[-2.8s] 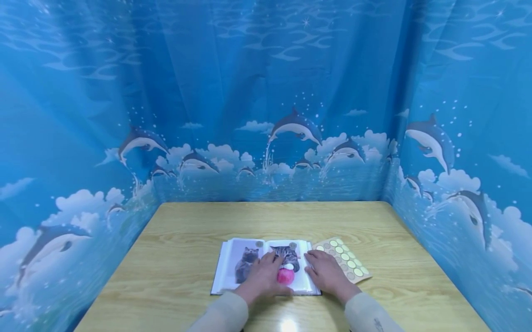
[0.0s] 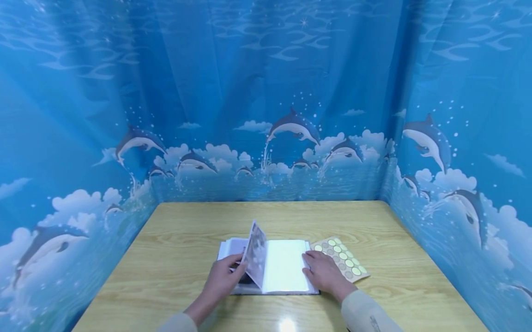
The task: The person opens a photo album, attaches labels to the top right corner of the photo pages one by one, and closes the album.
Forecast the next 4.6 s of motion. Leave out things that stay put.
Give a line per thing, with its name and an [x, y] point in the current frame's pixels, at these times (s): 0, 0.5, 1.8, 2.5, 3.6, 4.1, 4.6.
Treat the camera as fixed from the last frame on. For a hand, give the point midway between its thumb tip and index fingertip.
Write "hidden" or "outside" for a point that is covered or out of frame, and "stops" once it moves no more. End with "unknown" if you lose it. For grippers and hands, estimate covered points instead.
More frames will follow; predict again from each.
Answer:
left hand: [246, 261] [233, 266] [222, 283] [221, 273] [269, 253] [293, 253] [314, 260]
right hand: [303, 262] [303, 261] [303, 262] [303, 262] [313, 253] [334, 248] [346, 250]

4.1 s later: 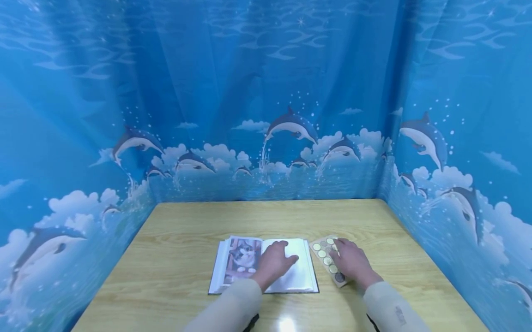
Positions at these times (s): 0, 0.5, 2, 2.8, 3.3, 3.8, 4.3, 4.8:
sheet of round labels: [336, 261] [335, 260] [334, 260] [329, 254] [323, 245] [319, 238] [314, 236] [310, 236]
round gold label sticker: [339, 277] [339, 277] [339, 277] [336, 272] [329, 262] [323, 257] [319, 255] [317, 255]
left hand: [292, 252] [312, 259] [321, 270] [321, 256] [315, 248] [312, 243] [311, 246] [312, 250]
right hand: [332, 247] [344, 249] [344, 255] [334, 249] [330, 240] [326, 234] [322, 232] [323, 231]

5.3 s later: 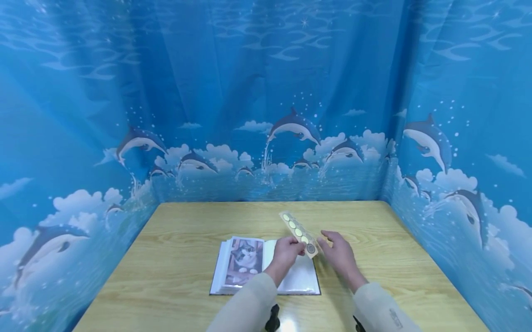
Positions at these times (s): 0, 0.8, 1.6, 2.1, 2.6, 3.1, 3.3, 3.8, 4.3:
sheet of round labels: [300, 234] [294, 229] [292, 227] [292, 227] [292, 227] [293, 227] [294, 227] [294, 224] [292, 228]
right hand: [320, 235] [307, 244] [304, 245] [306, 245] [305, 246] [305, 248] [307, 248] [311, 245] [319, 241]

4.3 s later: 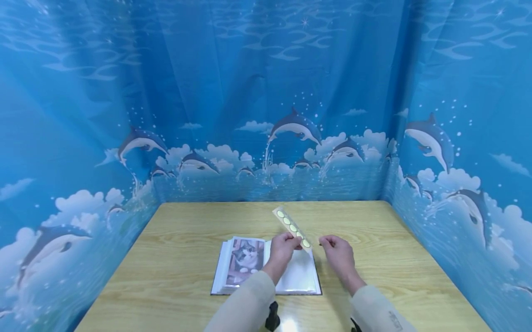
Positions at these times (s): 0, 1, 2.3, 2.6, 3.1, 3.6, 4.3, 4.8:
sheet of round labels: [293, 228] [325, 261] [328, 263] stops
round gold label sticker: [320, 243] [326, 238] [312, 242] [310, 242] [299, 242] [288, 240] [269, 239] [263, 238]
left hand: [301, 238] [314, 266] [274, 256] [264, 257] [253, 266] [250, 269] stops
right hand: [320, 241] [326, 236] [315, 243] [312, 243] [302, 243] [289, 239] [270, 238] [265, 238]

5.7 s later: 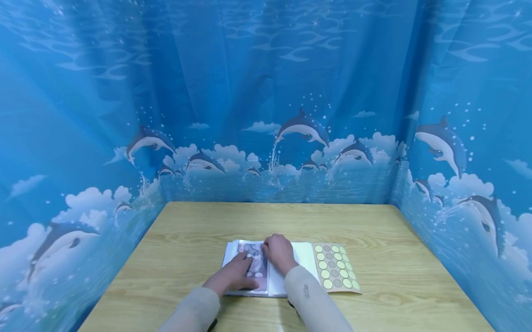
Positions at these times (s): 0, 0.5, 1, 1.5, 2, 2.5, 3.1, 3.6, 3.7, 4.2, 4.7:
right hand: [263, 247] [263, 250] [261, 253] [259, 255] stops

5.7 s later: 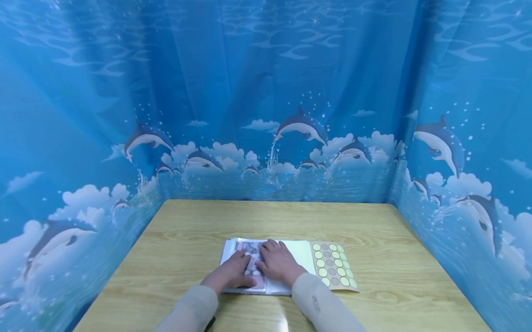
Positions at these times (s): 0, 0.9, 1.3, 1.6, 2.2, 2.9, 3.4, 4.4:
sheet of round labels: [333, 266] [333, 266] [333, 266] [333, 266] [333, 266] [337, 266] [346, 267] [346, 267]
right hand: [256, 254] [257, 256] [260, 254] [270, 251] [293, 249] [311, 256] [320, 256] [311, 261]

